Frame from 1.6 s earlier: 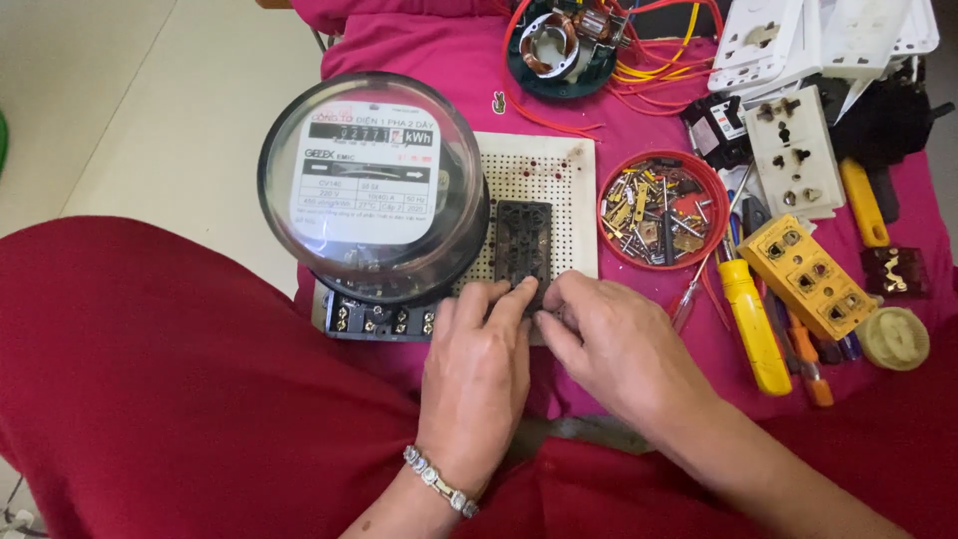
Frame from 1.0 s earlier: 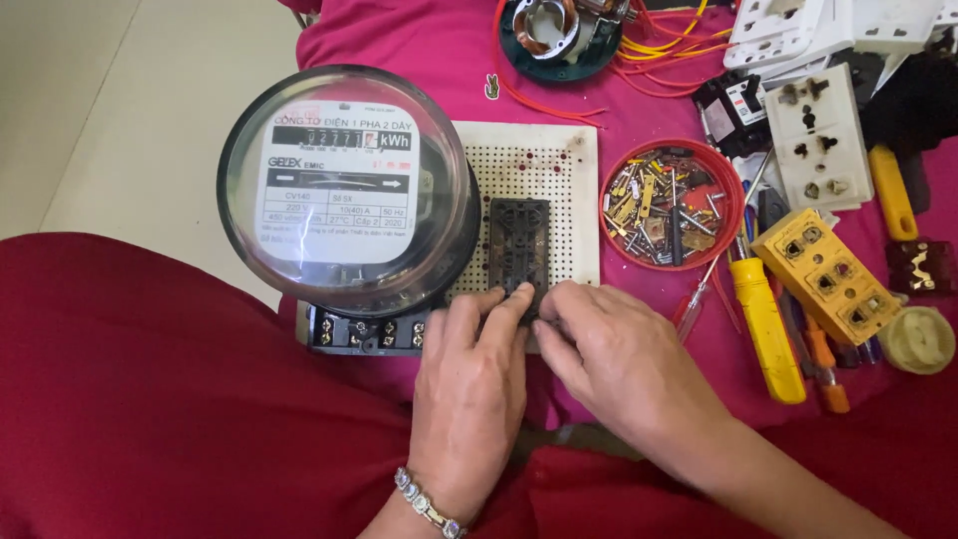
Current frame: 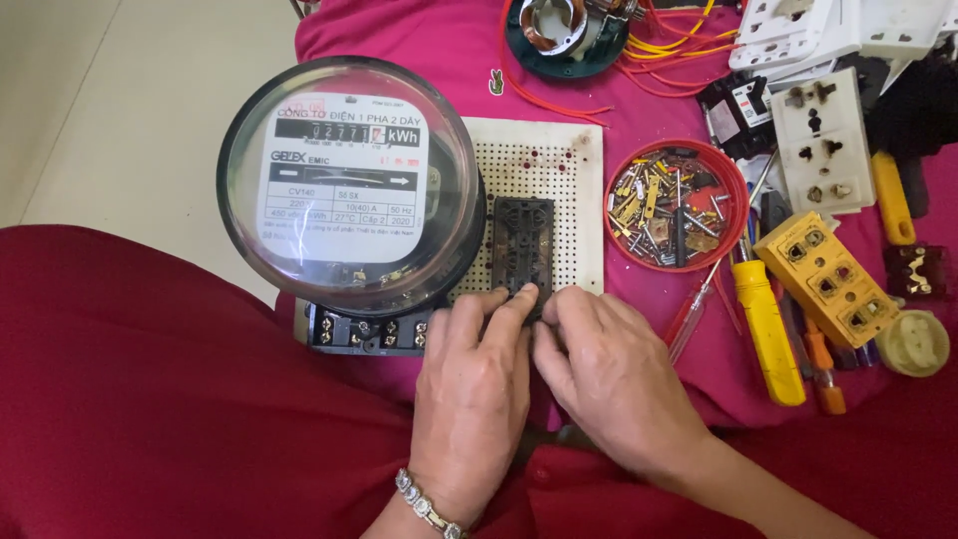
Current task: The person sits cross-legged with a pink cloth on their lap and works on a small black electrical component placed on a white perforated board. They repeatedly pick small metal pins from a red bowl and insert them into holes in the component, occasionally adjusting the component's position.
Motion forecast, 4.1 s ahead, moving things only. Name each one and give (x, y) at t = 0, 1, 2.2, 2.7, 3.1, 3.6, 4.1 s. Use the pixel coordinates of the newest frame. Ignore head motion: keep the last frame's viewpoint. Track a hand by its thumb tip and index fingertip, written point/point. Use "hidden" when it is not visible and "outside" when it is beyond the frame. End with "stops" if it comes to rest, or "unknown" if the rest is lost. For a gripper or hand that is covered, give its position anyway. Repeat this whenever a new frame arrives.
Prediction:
black rectangular electrical component: (522, 256) (523, 258) (521, 257) (522, 259) (522, 261) (521, 264) (519, 276)
right hand: (542, 340)/(556, 327) (548, 343)/(562, 328) (547, 344)/(556, 325) (547, 346)/(554, 326) (548, 348)/(556, 326) (546, 347)/(557, 329) (597, 309)/(596, 287)

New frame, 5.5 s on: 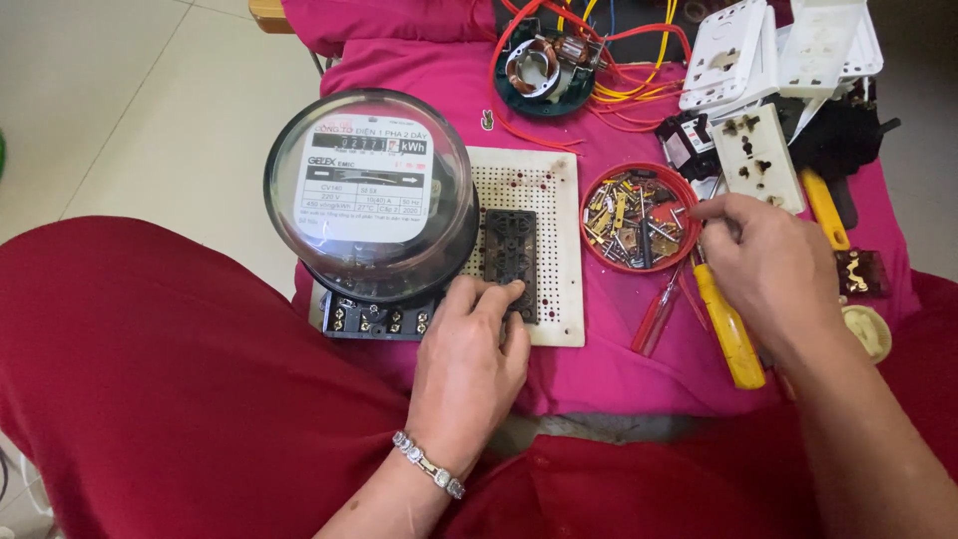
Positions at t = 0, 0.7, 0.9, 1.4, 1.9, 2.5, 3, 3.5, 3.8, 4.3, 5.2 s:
small metal pin: hidden hidden hidden hidden hidden (688, 209) (535, 197) hidden hidden hidden hidden
right hand: (717, 228)/(698, 224) (704, 251)/(665, 251) (710, 247)/(672, 249) (701, 243)/(676, 244) (670, 231)/(677, 225) (704, 222)/(704, 214) (554, 194)/(542, 188) (694, 189)/(689, 185) (694, 221)/(693, 211) (693, 225)/(694, 215) (699, 235)/(697, 225)

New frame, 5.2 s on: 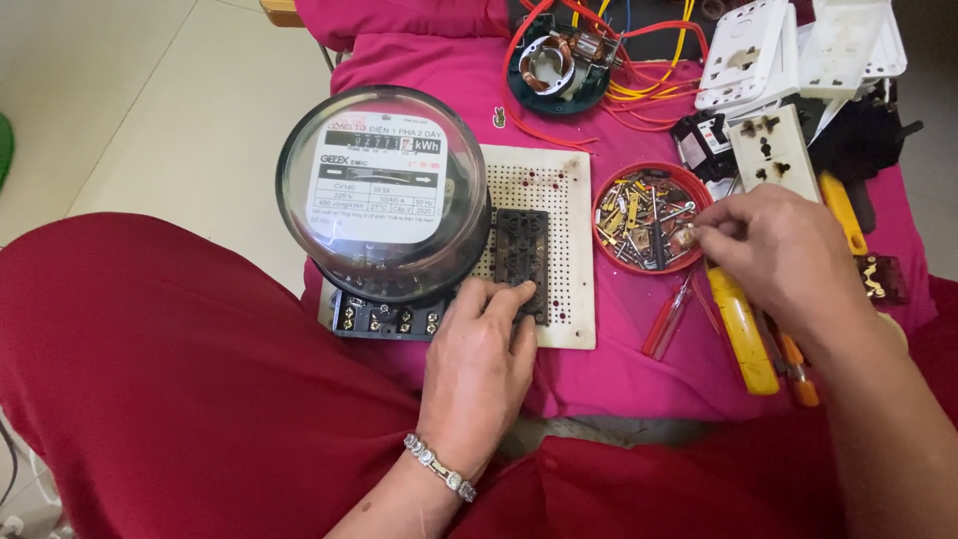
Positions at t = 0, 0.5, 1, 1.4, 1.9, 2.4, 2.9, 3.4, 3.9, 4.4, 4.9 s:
right hand: (710, 238)/(708, 228) (700, 229)/(702, 226) (713, 220)/(715, 217) (695, 228)/(698, 225) (696, 211)/(695, 201) (534, 194)/(530, 181) (529, 210)/(522, 195) (526, 207)/(518, 194) (524, 211)/(518, 199) (509, 216)/(515, 207) (513, 218)/(528, 216)

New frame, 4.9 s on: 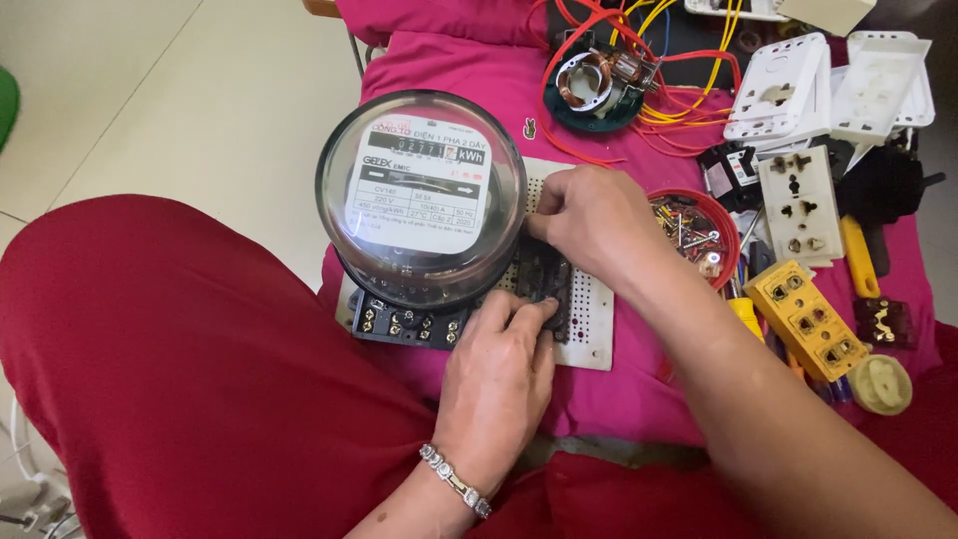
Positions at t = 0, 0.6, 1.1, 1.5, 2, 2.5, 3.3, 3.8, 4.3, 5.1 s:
right hand: (537, 227)/(552, 226) (539, 232)/(547, 217) (535, 218)/(556, 214) (526, 225)/(536, 214) (530, 233)/(527, 209) (533, 238)/(519, 210) (530, 225)/(545, 219) (525, 223)/(533, 214) (531, 227)/(544, 216) (554, 219)/(543, 204)

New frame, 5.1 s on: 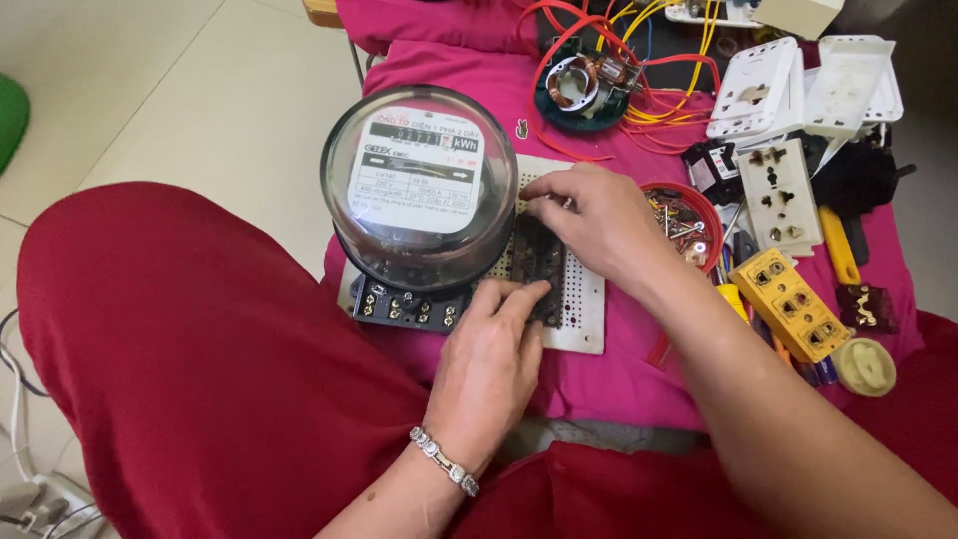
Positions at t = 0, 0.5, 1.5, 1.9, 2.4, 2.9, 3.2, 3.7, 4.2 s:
small metal screw: hidden hidden hidden hidden hidden hidden hidden (587, 287) (565, 298)
left hand: (532, 336)/(544, 289) (506, 324)/(524, 269) (520, 333)/(531, 284) (519, 330)/(532, 286) (520, 324)/(540, 284) (520, 325)/(539, 287) (518, 331)/(532, 290) stops
right hand: (542, 207)/(531, 194) (533, 212)/(530, 205) (554, 333)/(581, 332) (553, 327)/(570, 319) (589, 270)/(586, 252) (524, 216)/(530, 208) (537, 202)/(540, 197) (605, 287)/(600, 278) (584, 296)/(577, 285)

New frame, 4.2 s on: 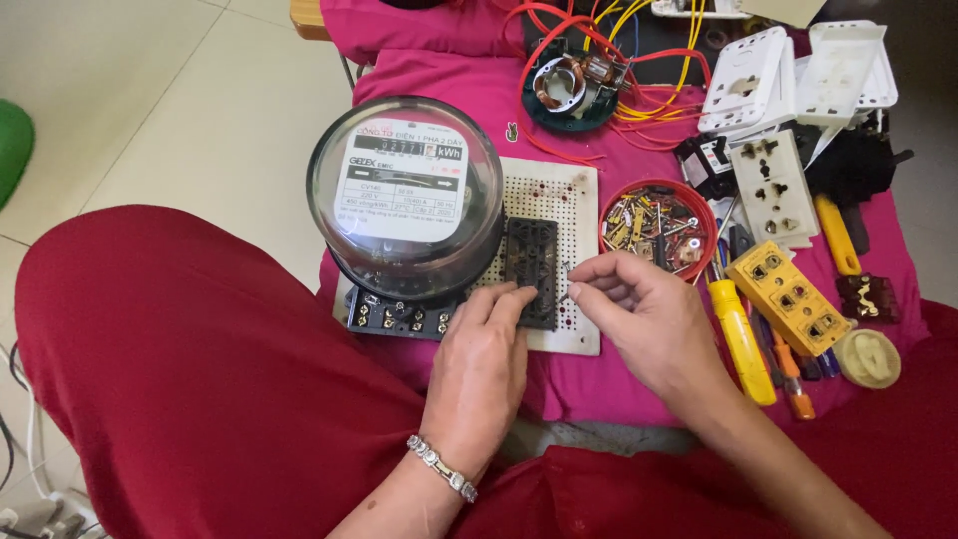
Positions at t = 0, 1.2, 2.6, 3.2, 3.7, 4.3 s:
small metal screw: (561, 298) (545, 299) (550, 286) (565, 303) (551, 311) (544, 312)
right hand: (580, 296)/(573, 285) (561, 309)/(552, 295) (567, 303)/(555, 283) (575, 313)/(571, 297) (564, 311)/(559, 299) (558, 317)/(549, 308)

